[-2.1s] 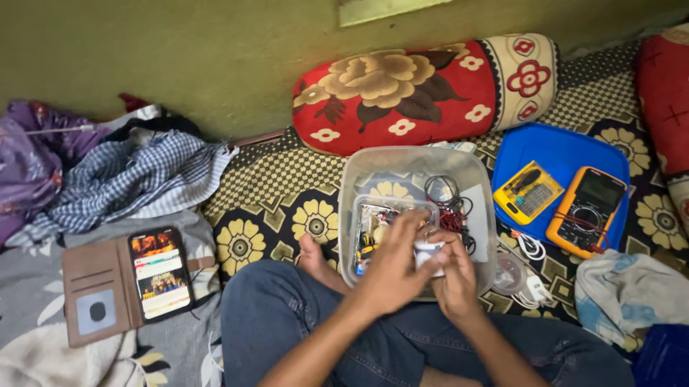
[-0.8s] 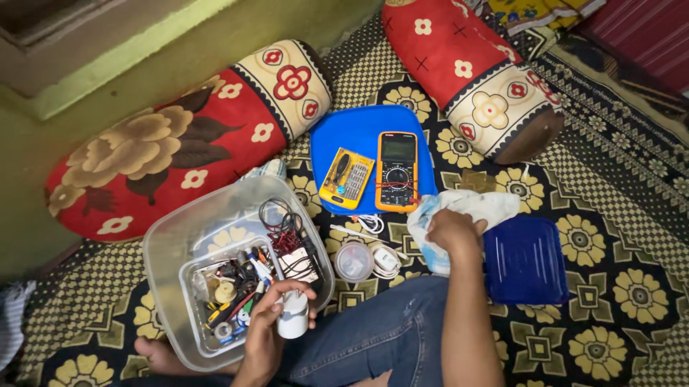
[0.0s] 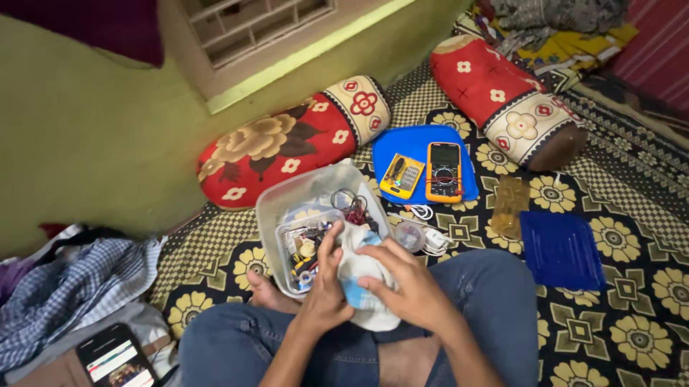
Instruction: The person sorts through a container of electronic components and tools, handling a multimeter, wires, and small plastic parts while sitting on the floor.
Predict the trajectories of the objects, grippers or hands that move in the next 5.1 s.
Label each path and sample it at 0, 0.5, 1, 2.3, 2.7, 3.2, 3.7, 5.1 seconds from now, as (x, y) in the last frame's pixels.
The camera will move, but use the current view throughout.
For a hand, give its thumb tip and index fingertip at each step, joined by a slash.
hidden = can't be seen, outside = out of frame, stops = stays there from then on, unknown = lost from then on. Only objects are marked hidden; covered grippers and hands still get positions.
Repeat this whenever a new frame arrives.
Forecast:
white and light blue cloth: (366, 279) (354, 280) (353, 279) (349, 278) (360, 281) (354, 278) stops
smartphone in a flip wallet case: (116, 360) (116, 360) (116, 360) (116, 360) (116, 360) (116, 360) (84, 349) outside
left hand: (360, 286)/(340, 251) (326, 270)/(334, 240) (327, 237)/(326, 211) (320, 235)/(320, 209) (331, 244)/(309, 205) outside (49, 371)/outside outside
right hand: (361, 284)/(360, 253) (360, 259)/(359, 249) (361, 257)/(355, 242) (352, 262)/(349, 256) (365, 250)/(358, 243) (372, 244)/(364, 242) stops

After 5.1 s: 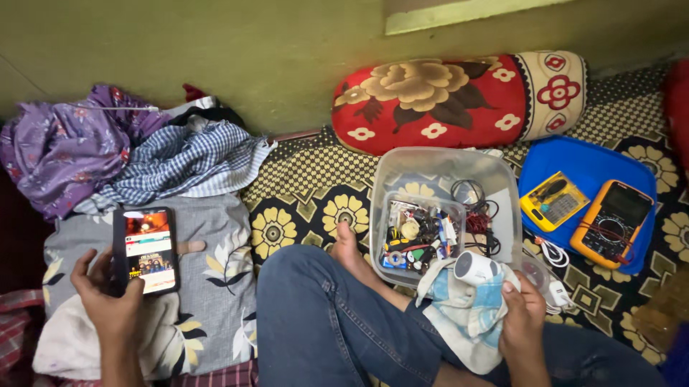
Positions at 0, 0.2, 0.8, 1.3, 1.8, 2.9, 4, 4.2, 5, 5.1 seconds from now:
white and grey USB charger plug: (475, 268) (473, 267) (470, 268) (473, 270) (486, 273) (467, 267) (415, 250) stops
white and light blue cloth: (469, 314) (466, 314) (463, 315) (461, 312) (471, 315) (466, 312) (479, 297) (478, 296) (486, 265) (502, 265)
smartphone in a flip wallet case: (149, 252) (153, 250) (150, 252) (170, 251) (170, 251) (157, 253) (160, 246) (157, 240) (193, 219) (193, 219)
left hand: (139, 279)/(94, 255) (143, 280)/(99, 261) (140, 277)/(94, 261) (249, 243)/(249, 232) (263, 192)/(231, 176) (118, 217)/(106, 225) (85, 244)/(81, 243) (77, 236)/(70, 236) (405, 200)/(395, 200) (442, 211)/(424, 210)
right hand: (504, 285)/(494, 276) (503, 285)/(492, 275) (501, 286)/(490, 276) (498, 288)/(488, 276) (504, 293)/(501, 278) (496, 286)/(490, 276) (507, 285)/(506, 272) (506, 284)/(505, 276) (549, 242)/(527, 234) (566, 249)/(537, 238)

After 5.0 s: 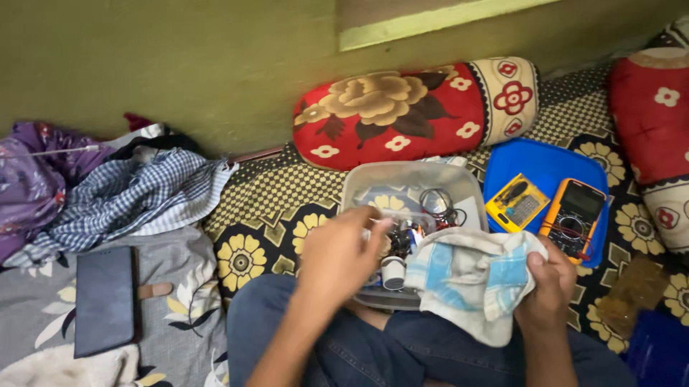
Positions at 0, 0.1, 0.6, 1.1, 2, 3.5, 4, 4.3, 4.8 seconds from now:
white and grey USB charger plug: (393, 273) (393, 273) (419, 264) (429, 245) (437, 253) (469, 262) (450, 255) (456, 257) (459, 268)
white and light blue cloth: (474, 279) (489, 279) (513, 281) (607, 303) (489, 266) (482, 280) (494, 274) (514, 280) (492, 270)
left hand: (385, 225)/(374, 223) (426, 231)/(406, 229) (429, 280)/(402, 246) (430, 267)/(432, 227) (435, 236)/(433, 246) (460, 280)/(478, 256) (455, 252)/(450, 228) (469, 284)/(457, 239) (470, 331)/(472, 274)
right hand: (537, 255)/(513, 244) (554, 261)/(524, 249) (593, 268)/(568, 272) (587, 276)/(567, 256) (460, 278)/(467, 265) (480, 276)/(480, 261) (495, 285)/(489, 271) (520, 281)/(531, 264) (467, 285)/(464, 260)

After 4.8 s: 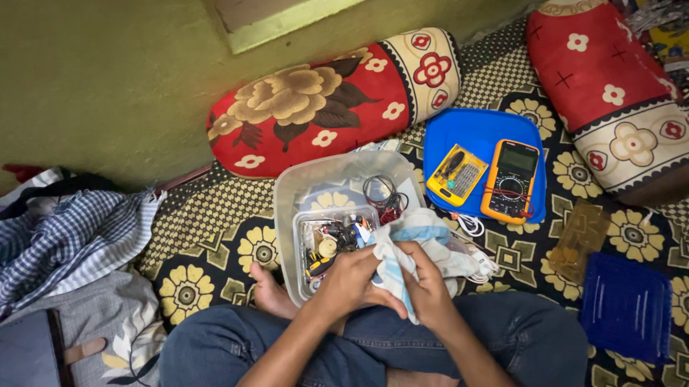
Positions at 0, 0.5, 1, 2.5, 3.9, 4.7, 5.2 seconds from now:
white and grey USB charger plug: (378, 257) (383, 268) (383, 268) (395, 270) (382, 270) (387, 268) (381, 259)
white and light blue cloth: (415, 249) (432, 258) (415, 252) (438, 253) (412, 254) (415, 254) (412, 263)
left hand: (402, 313)/(393, 259) (394, 306)/(387, 249) (398, 306)/(385, 251) (408, 309)/(401, 254) (395, 305)/(388, 252) (407, 301)/(392, 252) (392, 286)/(387, 246)
right hand: (396, 269)/(388, 247) (430, 279)/(427, 232) (403, 271)/(390, 256) (447, 253)/(436, 238) (403, 274)/(388, 255) (402, 270)/(392, 258) (406, 266)/(393, 249)

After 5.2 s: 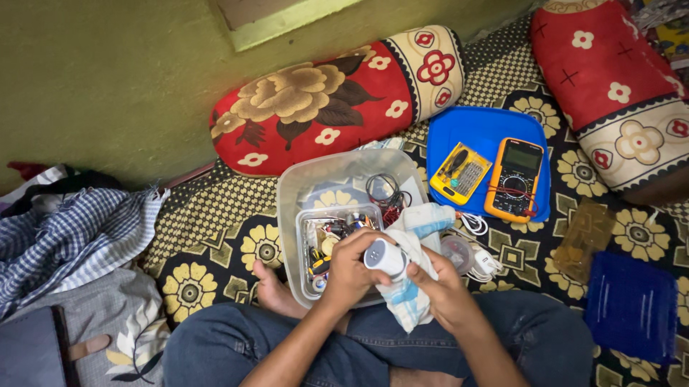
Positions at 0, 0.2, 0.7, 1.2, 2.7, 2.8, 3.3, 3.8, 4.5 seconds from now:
white and grey USB charger plug: (384, 257) (384, 247) (379, 240) (377, 253) (382, 255) (381, 253) (390, 259) (388, 261) (400, 269)
left hand: (395, 284)/(390, 244) (390, 256)/(387, 232) (372, 230)/(385, 217) (363, 226)/(381, 240) (380, 242)/(390, 242) (379, 240)/(389, 241) (392, 261)/(399, 243) (384, 248)/(390, 242) (410, 281)/(399, 250)
right hand: (409, 264)/(396, 247) (423, 254)/(409, 238) (450, 251)/(446, 222) (393, 270)/(394, 254) (401, 272)/(397, 261) (402, 271)/(399, 257) (416, 261)/(403, 256) (421, 265)/(415, 259) (424, 259)/(419, 257)

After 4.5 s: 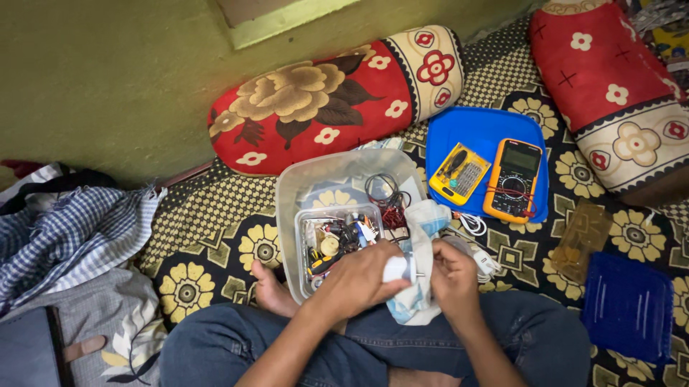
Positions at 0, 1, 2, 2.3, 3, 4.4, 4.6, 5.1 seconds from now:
white and grey USB charger plug: (398, 270) (380, 270) (385, 265) (393, 268) (374, 274) (396, 246) (398, 252) (393, 260)
left hand: (408, 283)/(397, 252) (374, 243)/(387, 261) (375, 245)/(386, 252) (392, 262)/(391, 250) (368, 244)/(383, 266) (391, 268)/(389, 244) (398, 276)/(392, 245) (391, 259)/(388, 234)
right hand: (422, 260)/(417, 258) (410, 268)/(405, 257) (415, 265)/(405, 260) (413, 264)/(405, 254) (397, 291)/(391, 279) (431, 250)/(430, 231) (422, 257)/(419, 243) (425, 257)/(419, 248)

